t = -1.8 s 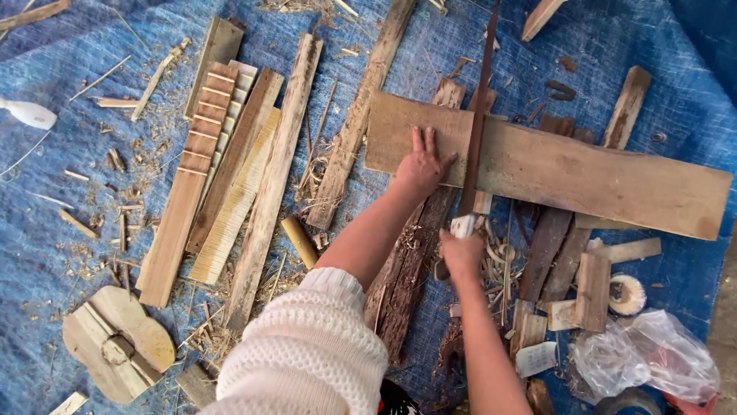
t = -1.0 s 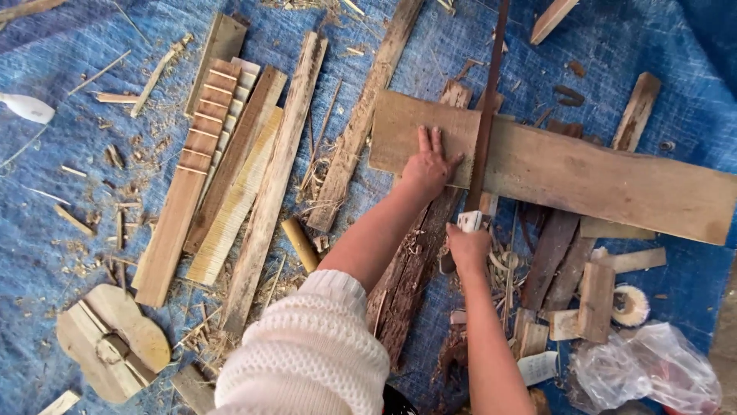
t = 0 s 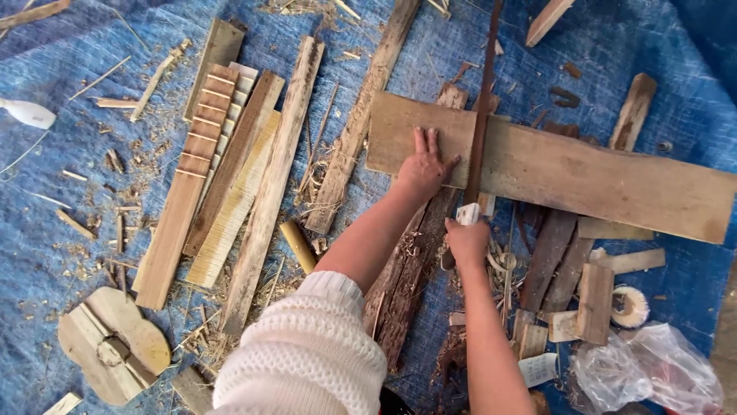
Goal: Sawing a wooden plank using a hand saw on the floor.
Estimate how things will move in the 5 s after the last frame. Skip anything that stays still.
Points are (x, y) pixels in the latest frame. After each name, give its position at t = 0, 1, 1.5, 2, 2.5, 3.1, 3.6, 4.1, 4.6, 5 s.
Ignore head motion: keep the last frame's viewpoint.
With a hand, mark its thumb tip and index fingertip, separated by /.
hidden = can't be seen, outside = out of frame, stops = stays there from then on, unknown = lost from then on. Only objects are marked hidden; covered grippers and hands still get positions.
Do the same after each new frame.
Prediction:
hand saw with white handle: (479, 129) (483, 131) (469, 233) (485, 132) (470, 228) (477, 176) (478, 164) (475, 193) (481, 135) (479, 160)
right hand: (449, 217)/(469, 221) (451, 222)/(463, 226) (436, 324)/(444, 331) (453, 224)/(473, 227) (431, 314)/(460, 319) (438, 266)/(463, 270) (439, 259)/(460, 255) (437, 286)/(455, 289) (450, 225)/(471, 227) (438, 254)/(455, 257)

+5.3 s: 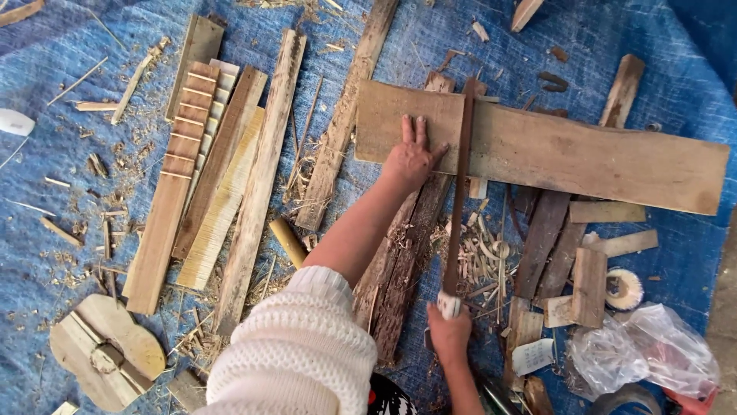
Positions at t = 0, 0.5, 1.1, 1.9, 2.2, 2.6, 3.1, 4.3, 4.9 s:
hand saw with white handle: (458, 210) (469, 125) (466, 139) (459, 212) (469, 113) (463, 193) (466, 118) (468, 120) (469, 126)
right hand: (429, 306)/(441, 308) (439, 221)/(461, 220) (432, 237)/(449, 234) (431, 311)/(439, 316) (441, 204)/(455, 204) (424, 292)/(443, 294) (436, 217)/(446, 220) (436, 215)/(457, 217) (431, 216)/(458, 220)

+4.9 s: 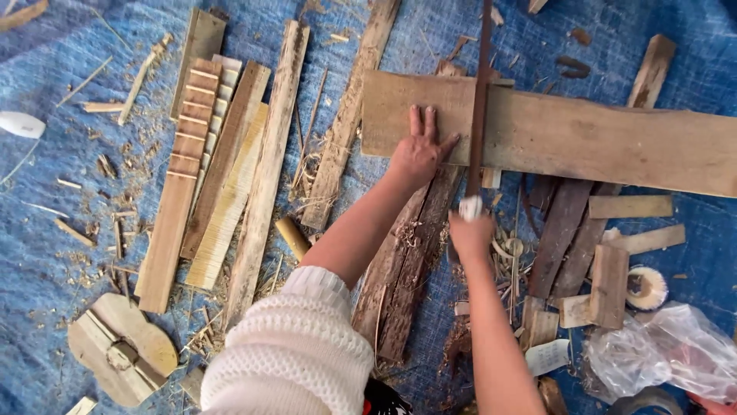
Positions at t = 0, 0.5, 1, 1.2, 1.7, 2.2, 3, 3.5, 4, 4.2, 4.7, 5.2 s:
hand saw with white handle: (479, 118) (484, 105) (507, 120) (505, 133) (495, 182) (498, 179) (463, 155) (451, 158) (447, 169) (449, 115) (447, 205) (450, 123)
long wide wooden plank: (554, 136) (543, 133) (545, 136) (542, 136) (540, 179) (542, 181) (517, 145) (532, 148) (532, 145) (532, 145) (539, 146) (540, 149)
short wooden board: hidden (456, 81) (454, 82) (452, 79) (429, 192) stops
left hand: (432, 154)/(455, 134) (412, 199)/(415, 196) (417, 186)/(387, 158) (408, 166)/(399, 171) (375, 207)/(372, 188) (381, 224)/(374, 221) (419, 183)/(425, 146) (400, 177)/(417, 147) (406, 168)/(416, 148) (408, 166)/(418, 144) (394, 161)/(428, 137) (411, 165)/(418, 142)
right hand: (440, 213)/(468, 216) (453, 202)/(464, 203) (477, 221)/(485, 222) (477, 240)/(484, 241) (452, 278)/(457, 283) (457, 277)/(459, 283) (433, 261)/(439, 268) (430, 261)/(438, 261) (428, 267)/(455, 262) (431, 215)/(456, 210) (424, 299)/(430, 305) (429, 223)/(457, 216)

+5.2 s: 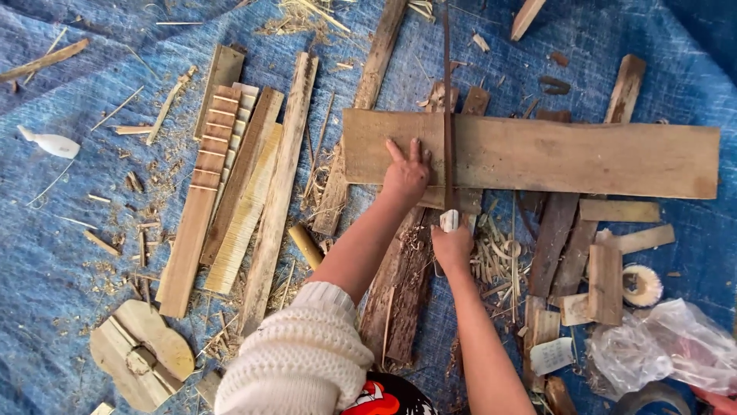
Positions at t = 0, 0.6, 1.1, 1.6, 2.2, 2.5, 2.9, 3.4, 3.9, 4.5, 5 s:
hand saw with white handle: (448, 136) (449, 212) (448, 145) (450, 189) (450, 197) (450, 208) (446, 130) (452, 222) (447, 136) (449, 172) (447, 159)
long wide wooden plank: (530, 154) (521, 153) (524, 153) (520, 151) (522, 151) (516, 150) (520, 148) (514, 148) (518, 147) (512, 150) (521, 150)
left hand: (415, 174)/(420, 154) (411, 177)/(422, 152) (413, 174)/(419, 155) (408, 173)/(423, 151) (411, 173)/(423, 151) (410, 173)/(422, 151) (411, 172)/(421, 150) (394, 169)/(428, 144) (409, 175)/(421, 151) stops
right hand: (434, 225)/(459, 219) (430, 305)/(445, 308) (427, 239)/(447, 236) (422, 278)/(452, 283) (424, 291)/(452, 291) (424, 299)/(451, 299) (431, 219)/(455, 210) (437, 314)/(444, 317) (429, 227)/(455, 220) (419, 265)/(448, 267) (427, 250)/(451, 248)

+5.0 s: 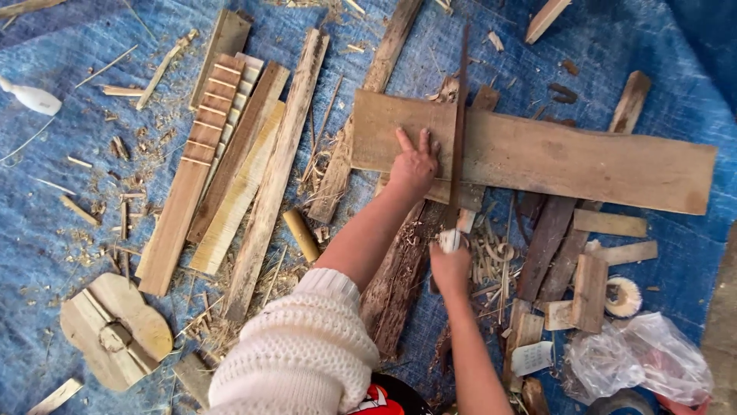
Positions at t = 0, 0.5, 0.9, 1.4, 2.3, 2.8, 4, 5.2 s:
hand saw with white handle: (457, 156) (458, 142) (458, 151) (455, 199) (454, 219) (460, 121) (462, 131) (462, 143)
right hand: (427, 245)/(450, 245) (429, 228)/(443, 231) (432, 238)/(452, 237) (429, 294)/(432, 299) (430, 308)/(450, 311) (435, 207)/(445, 215) (435, 218)/(464, 217) (435, 236)/(449, 240)

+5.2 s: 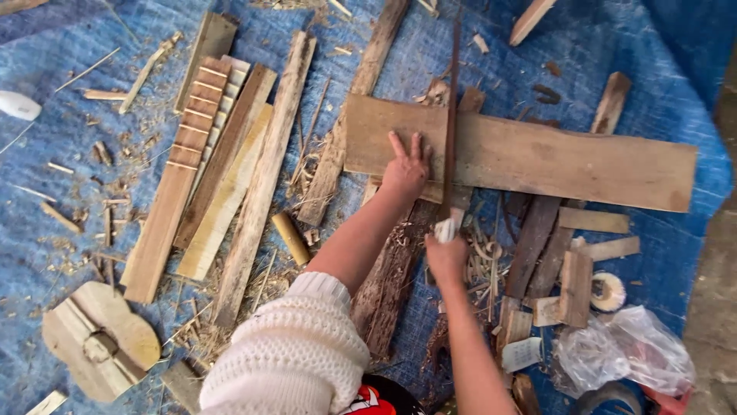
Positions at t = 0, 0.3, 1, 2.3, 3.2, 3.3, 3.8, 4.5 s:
hand saw with white handle: (450, 144) (445, 230) (451, 131) (452, 175) (450, 128) (452, 136) (447, 234) (453, 160)
right hand: (426, 236)/(440, 240) (421, 321)/(438, 320) (425, 221)/(442, 223) (419, 267)/(438, 271) (428, 217)/(441, 217) (428, 227)/(443, 226) (424, 322)/(447, 322) (426, 253)/(451, 248)

